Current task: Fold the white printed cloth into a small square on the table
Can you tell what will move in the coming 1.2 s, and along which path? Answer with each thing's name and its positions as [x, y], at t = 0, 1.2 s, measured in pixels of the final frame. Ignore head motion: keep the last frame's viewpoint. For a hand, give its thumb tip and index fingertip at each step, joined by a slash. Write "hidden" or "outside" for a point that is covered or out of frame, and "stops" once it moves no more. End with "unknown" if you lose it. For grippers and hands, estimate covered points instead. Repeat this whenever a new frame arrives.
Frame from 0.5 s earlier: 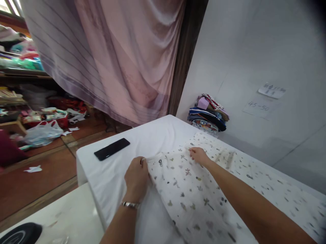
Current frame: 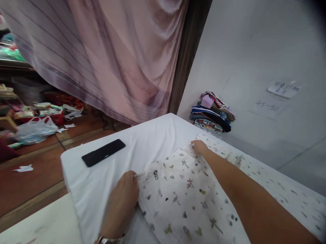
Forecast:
white printed cloth: [232, 186] [265, 217]
left hand: [136, 176]/[137, 179] [124, 167]/[125, 166]
right hand: [195, 146]/[191, 143] [221, 191]/[214, 181]

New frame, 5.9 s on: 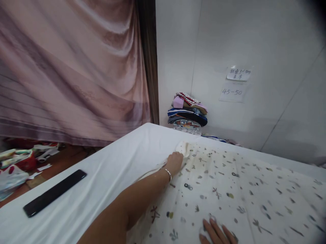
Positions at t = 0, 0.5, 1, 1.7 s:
white printed cloth: [237, 190] [243, 200] [244, 201] [244, 204]
left hand: [178, 159]/[179, 156] [188, 159]/[187, 158] [185, 157]/[185, 157] [186, 160]/[186, 160]

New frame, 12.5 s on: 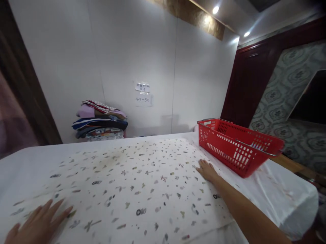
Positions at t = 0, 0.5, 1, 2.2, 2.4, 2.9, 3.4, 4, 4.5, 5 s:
white printed cloth: [138, 186] [137, 172] [139, 176] [143, 171] [140, 174] [138, 180] [140, 189] [132, 194] [131, 195] [136, 190]
right hand: [197, 168]/[198, 161] [191, 155]/[194, 151] [184, 152]/[186, 148] [150, 163]/[150, 157] [139, 186]/[136, 177] [127, 223]/[121, 207] outside/[113, 243] outside outside outside

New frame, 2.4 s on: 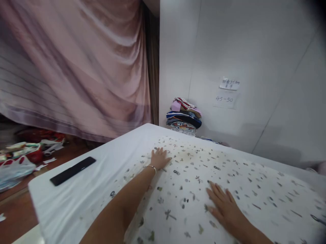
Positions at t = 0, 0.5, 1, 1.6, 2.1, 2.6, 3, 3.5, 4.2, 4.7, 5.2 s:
white printed cloth: [214, 190] [215, 201] [222, 223] [214, 224] [212, 223] [217, 219] [215, 224] [219, 229] outside outside outside
left hand: [172, 159]/[168, 152] [156, 168]/[153, 160] [120, 173]/[121, 172] [93, 216]/[89, 217] [91, 216]/[89, 214] [82, 214]/[86, 211] [77, 216]/[84, 213] [85, 211]/[82, 218] [152, 211]/[154, 210] outside [165, 223]/[167, 220]
right hand: [212, 206]/[208, 188] outside/[192, 215] outside outside outside outside outside outside outside/[177, 229] outside outside

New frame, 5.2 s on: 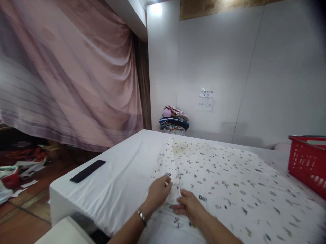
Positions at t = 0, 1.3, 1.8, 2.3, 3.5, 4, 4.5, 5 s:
white printed cloth: [214, 183] hidden hidden [275, 198] [266, 194] [263, 195] [262, 195] [270, 201]

